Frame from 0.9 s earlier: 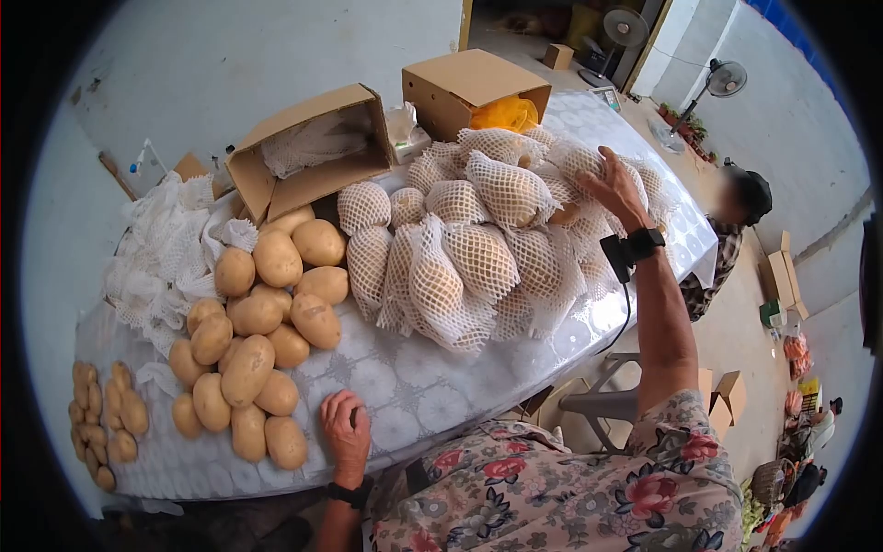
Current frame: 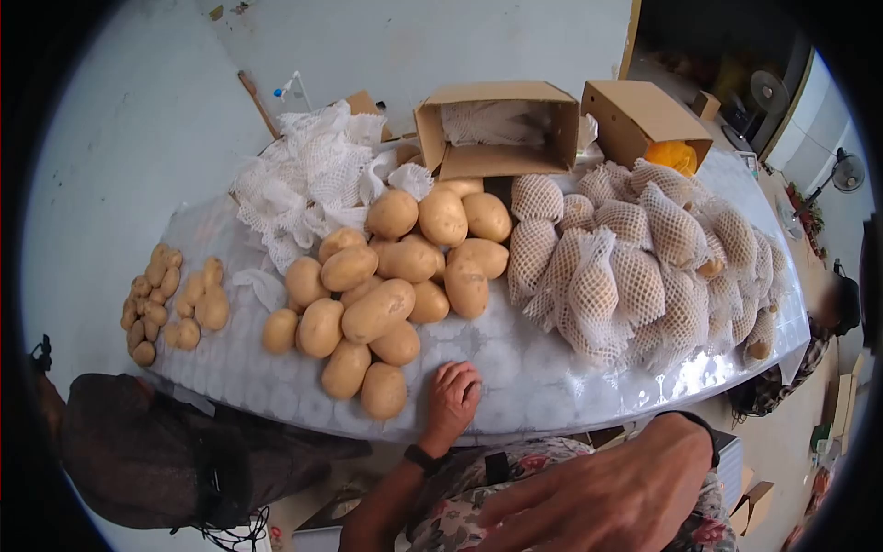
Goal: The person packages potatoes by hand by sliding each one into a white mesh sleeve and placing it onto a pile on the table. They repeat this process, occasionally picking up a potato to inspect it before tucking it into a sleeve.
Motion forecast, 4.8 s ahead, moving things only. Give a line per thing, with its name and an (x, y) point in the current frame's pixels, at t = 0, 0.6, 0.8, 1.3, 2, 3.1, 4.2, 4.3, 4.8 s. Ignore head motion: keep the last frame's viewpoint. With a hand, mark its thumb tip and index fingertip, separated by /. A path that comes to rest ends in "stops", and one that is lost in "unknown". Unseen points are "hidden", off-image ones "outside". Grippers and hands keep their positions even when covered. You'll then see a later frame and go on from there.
white foam mesh sleeve: hidden hidden hidden hidden (503, 130) (492, 360) (482, 382) (489, 381) (517, 363)
left hand: (476, 387)/(477, 380) (475, 388)/(478, 380) (475, 389)/(478, 380) (461, 403)/(461, 393) (459, 396)/(457, 385) (451, 358)/(451, 347) (470, 386)/(465, 378) (461, 389)/(460, 380) (472, 358)/(472, 339)
right hand: outside (614, 293)/(593, 280) (632, 236)/(616, 241) (519, 174)/(522, 155) (512, 132)/(516, 129) (544, 361)/(546, 355) (510, 368)/(506, 364) (522, 358)/(517, 357) (568, 342)/(552, 342)

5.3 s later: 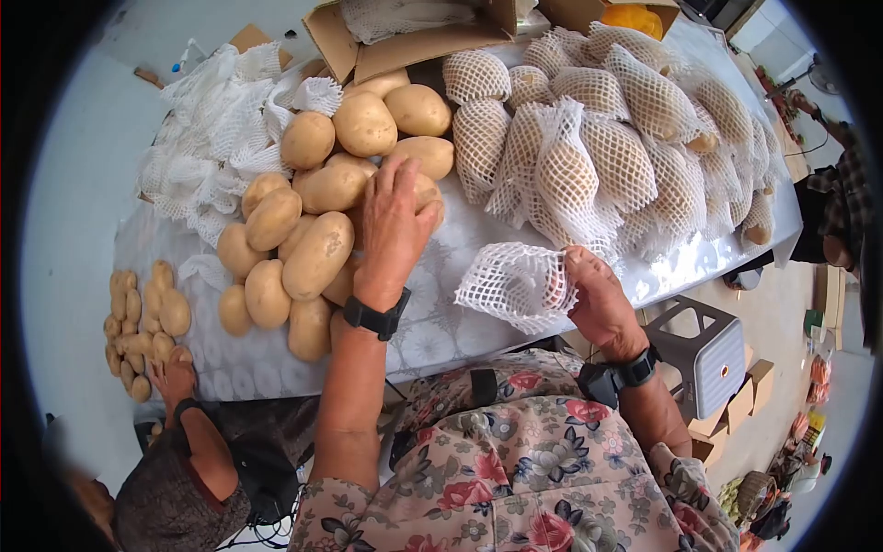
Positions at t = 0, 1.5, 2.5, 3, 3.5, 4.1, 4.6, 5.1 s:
white foam mesh sleeve: (515, 284) (509, 262) (510, 262) (502, 277) (471, 274) (450, 295) (476, 287) (469, 274)
large oblong potato: (419, 199) (464, 288) (498, 275) (490, 278) (473, 267) (452, 285) (476, 282) (468, 269)
left hand: (430, 204)/(418, 162) (463, 289)/(455, 268) (482, 311)/(479, 299) (472, 314)/(466, 308) (444, 310)/(441, 304) (453, 308)/(428, 259) (455, 318)/(443, 264) (465, 303)/(441, 254)
right hand: (573, 256)/(563, 258) (498, 299)/(495, 277) (516, 303)/(494, 263) (506, 307)/(514, 288) (492, 352)/(489, 333) (473, 303)/(437, 260) (490, 311)/(489, 254) (485, 272)/(488, 235)

